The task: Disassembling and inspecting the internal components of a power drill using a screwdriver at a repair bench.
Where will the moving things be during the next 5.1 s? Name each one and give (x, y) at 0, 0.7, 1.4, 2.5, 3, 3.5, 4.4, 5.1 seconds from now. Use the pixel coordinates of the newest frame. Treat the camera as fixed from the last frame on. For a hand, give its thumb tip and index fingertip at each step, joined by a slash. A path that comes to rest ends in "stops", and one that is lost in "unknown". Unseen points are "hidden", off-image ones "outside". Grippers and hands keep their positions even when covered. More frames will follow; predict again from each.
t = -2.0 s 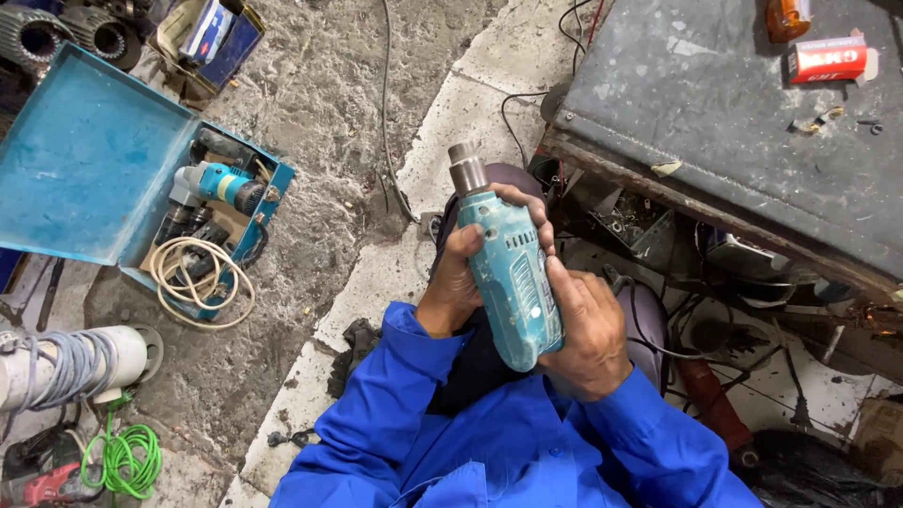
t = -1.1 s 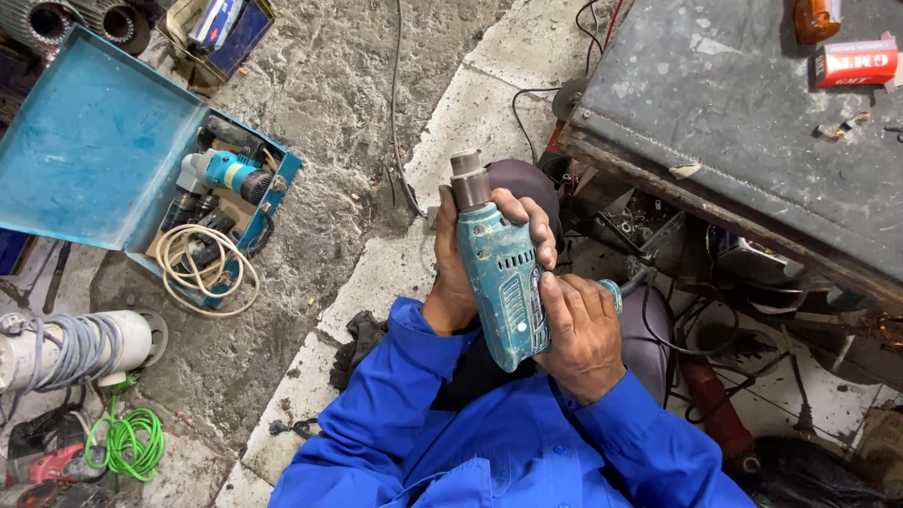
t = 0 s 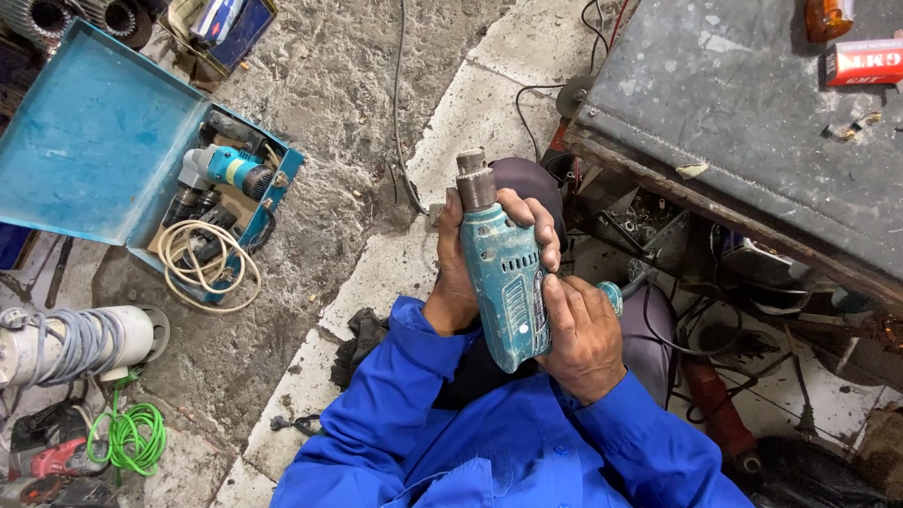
teal power drill: (505, 278) (517, 258) (543, 266) (595, 248) (552, 255) (542, 263) (594, 241) (609, 191)
metal-handled wire brush: hidden hidden outside outside hidden hidden (680, 330) (688, 294)
left hand: (446, 196)/(526, 221) (446, 199)/(536, 175) (516, 231)/(548, 187) (569, 221)/(596, 180) (536, 232)/(569, 177) (529, 238)/(565, 183) (630, 192)/(623, 173) (586, 282)/(581, 190)
right hand: (533, 315)/(545, 274) (557, 312)/(554, 264) outside outside unknown

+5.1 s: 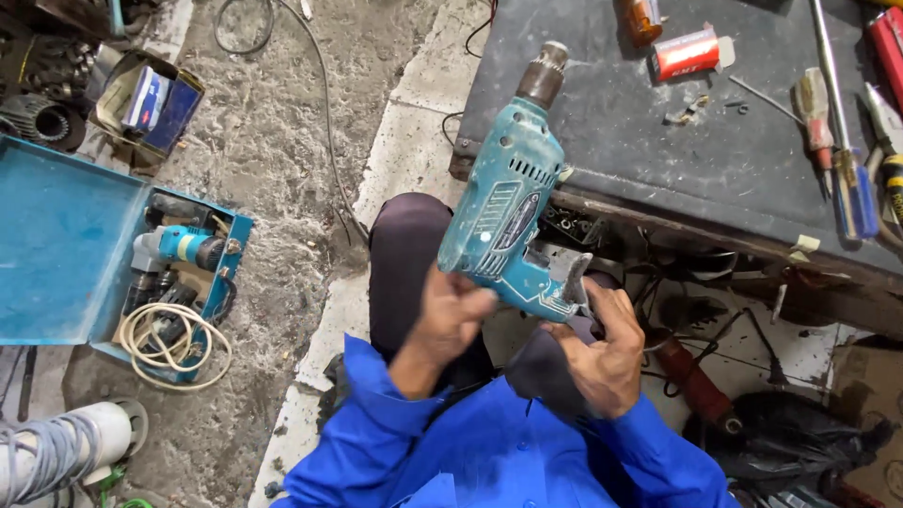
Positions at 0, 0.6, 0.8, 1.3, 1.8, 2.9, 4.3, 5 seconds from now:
teal power drill: (505, 205) (503, 200) (502, 200) (504, 204) (502, 200) (502, 202) (514, 274) (514, 299)
metal-handled wire brush: (578, 286) (558, 315) (554, 313) (698, 166) (657, 110) (654, 95) (655, 123) (655, 123)
left hand: (494, 293)/(480, 209) (522, 266)/(541, 227) (523, 270)/(536, 225) (520, 269)/(536, 252) (525, 273)/(537, 253) (516, 272)/(531, 252) (547, 325)/(552, 283) (536, 338)/(541, 311)
right hand: (546, 320)/(576, 278) (531, 328)/(563, 279) (543, 332)/(571, 280) (713, 197)/(700, 200) (670, 122)/(653, 118) (669, 112)/(676, 126) (551, 185)/(534, 164) (595, 235)/(541, 195)

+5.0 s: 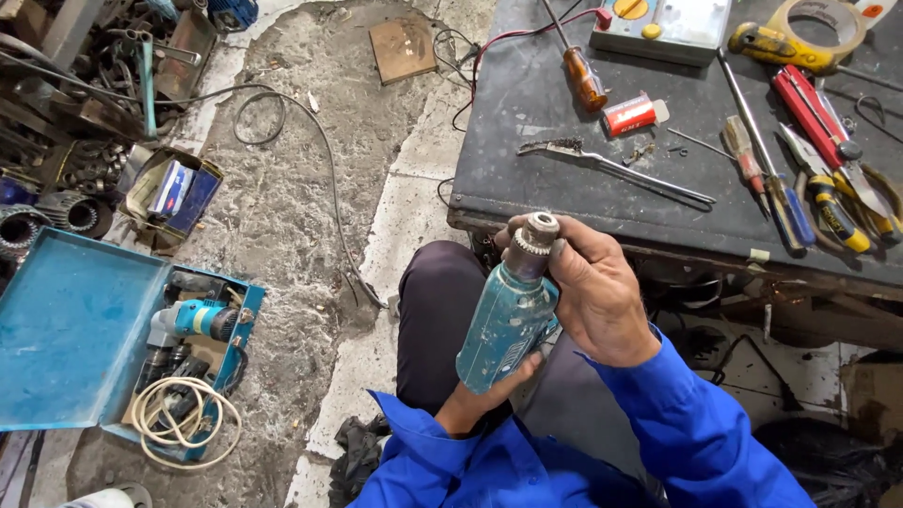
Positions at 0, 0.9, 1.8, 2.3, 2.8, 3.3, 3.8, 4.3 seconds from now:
teal power drill: (509, 320) (514, 298) (503, 362) (504, 367) (509, 367) (514, 372) (517, 375) (487, 348)
left hand: (536, 363)/(538, 338) (526, 435)/(547, 326) (494, 292)/(480, 315) (500, 302)/(487, 319) (514, 309)/(505, 330) (517, 308)/(509, 326) (511, 314)/(508, 317) (463, 286)/(454, 292)
right hand: (560, 247)/(518, 224) (528, 361)/(551, 313) (535, 376)/(547, 350) (540, 363)/(545, 341) (544, 347)/(544, 340) (544, 350)/(542, 339) (539, 347)/(543, 341) (530, 388)/(527, 325)

